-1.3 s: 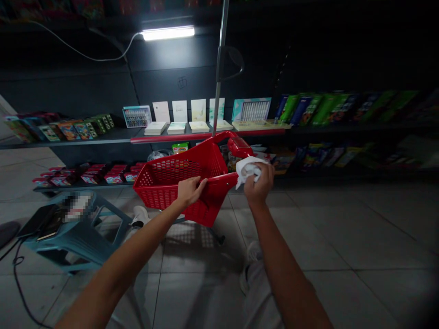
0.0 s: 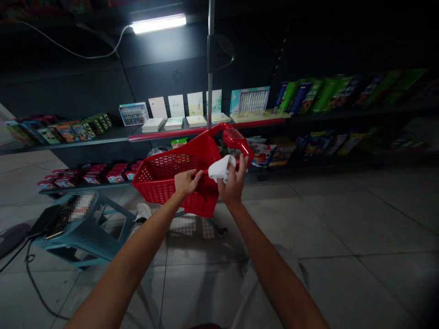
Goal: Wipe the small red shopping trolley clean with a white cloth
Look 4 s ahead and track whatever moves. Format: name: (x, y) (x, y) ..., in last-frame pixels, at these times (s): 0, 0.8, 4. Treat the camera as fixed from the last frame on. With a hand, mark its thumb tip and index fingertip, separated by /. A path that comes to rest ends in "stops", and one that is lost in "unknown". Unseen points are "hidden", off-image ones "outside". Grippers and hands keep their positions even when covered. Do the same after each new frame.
white cloth: (222, 169) (236, 168) (194, 154)
left hand: (201, 171)/(195, 180) (203, 174)/(196, 184) (175, 171)/(181, 169)
right hand: (222, 174)/(230, 160) (238, 174)/(236, 165) (187, 155)/(189, 150)

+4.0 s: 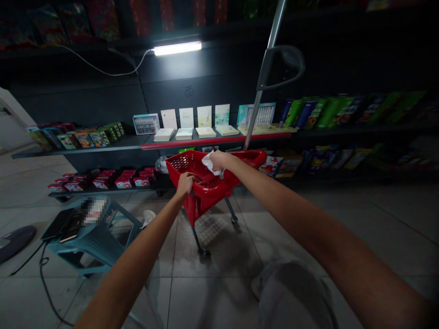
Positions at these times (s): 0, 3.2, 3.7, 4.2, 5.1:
small red shopping trolley: (203, 185) (201, 182) (199, 185) (196, 184) (192, 190)
white cloth: (211, 164) hidden (216, 167) (227, 167) (212, 185)
left hand: (192, 179)/(197, 177) (184, 185)/(186, 187) (174, 183)/(177, 186) (171, 175)/(171, 174) (184, 184)/(184, 178)

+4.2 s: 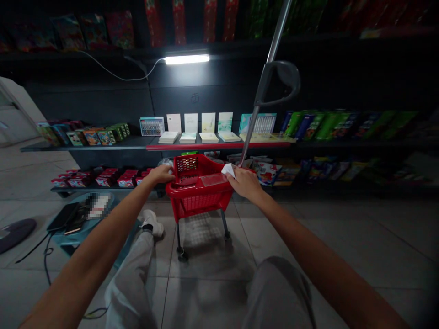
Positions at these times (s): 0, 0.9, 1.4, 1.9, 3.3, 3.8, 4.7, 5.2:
small red shopping trolley: (199, 186) (196, 190) (200, 192) (202, 190) (205, 196) (207, 191) (201, 188) (198, 188)
white cloth: (229, 171) (215, 186) (225, 189) (212, 191) (202, 186) (178, 145) (169, 176) (186, 185)
left hand: (177, 176)/(176, 174) (189, 184)/(189, 178) (186, 181)/(189, 176) (176, 173)/(178, 177) (164, 181)/(174, 177) (169, 177)/(174, 175) (170, 187)/(165, 173) (169, 184)/(158, 170)
right hand: (228, 173)/(229, 171) (214, 196)/(213, 192) (225, 198)/(220, 191) (209, 199)/(207, 196) (212, 187)/(213, 181) (173, 159)/(176, 144) (173, 183)/(173, 175) (197, 188)/(194, 177)

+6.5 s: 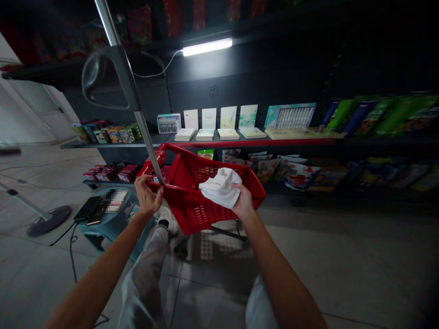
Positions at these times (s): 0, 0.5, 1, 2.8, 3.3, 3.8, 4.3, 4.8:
small red shopping trolley: (207, 194) (215, 196) (215, 196) (215, 196) (215, 196) (215, 196) (215, 196) (217, 193)
white cloth: (222, 188) (219, 190) (221, 189) (225, 197) (237, 158) (225, 188) (227, 196) (239, 199)
left hand: (161, 188)/(153, 178) (204, 185)/(207, 177) (207, 179)/(206, 179) (211, 174)/(206, 169) (202, 162)/(192, 155) (203, 183)/(209, 180) (210, 181)/(209, 175) (209, 186)/(209, 186)

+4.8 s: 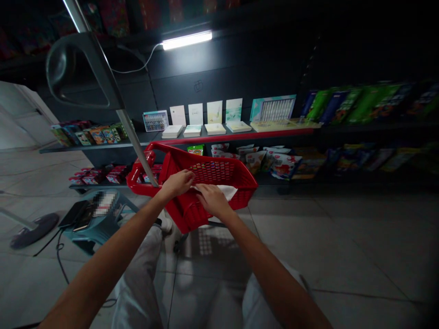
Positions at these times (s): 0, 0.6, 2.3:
white cloth: (224, 192) (242, 184) (222, 193)
left hand: (194, 181)/(195, 182) (192, 181)/(185, 186) (167, 175)/(167, 178)
right hand: (199, 194)/(195, 185) (249, 194)/(243, 180) (208, 199)/(214, 186)

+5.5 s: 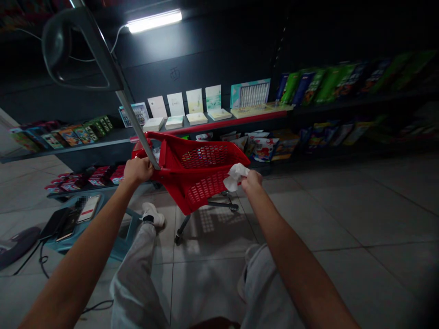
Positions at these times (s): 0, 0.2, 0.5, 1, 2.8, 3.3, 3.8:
white cloth: (235, 176) (222, 173) (185, 163) (188, 167) (184, 198) (201, 185) (196, 179)
left hand: (153, 162)/(148, 166) (151, 161)/(148, 163) (142, 156)/(144, 156) (186, 169)/(185, 160) (180, 180)/(178, 176) stops

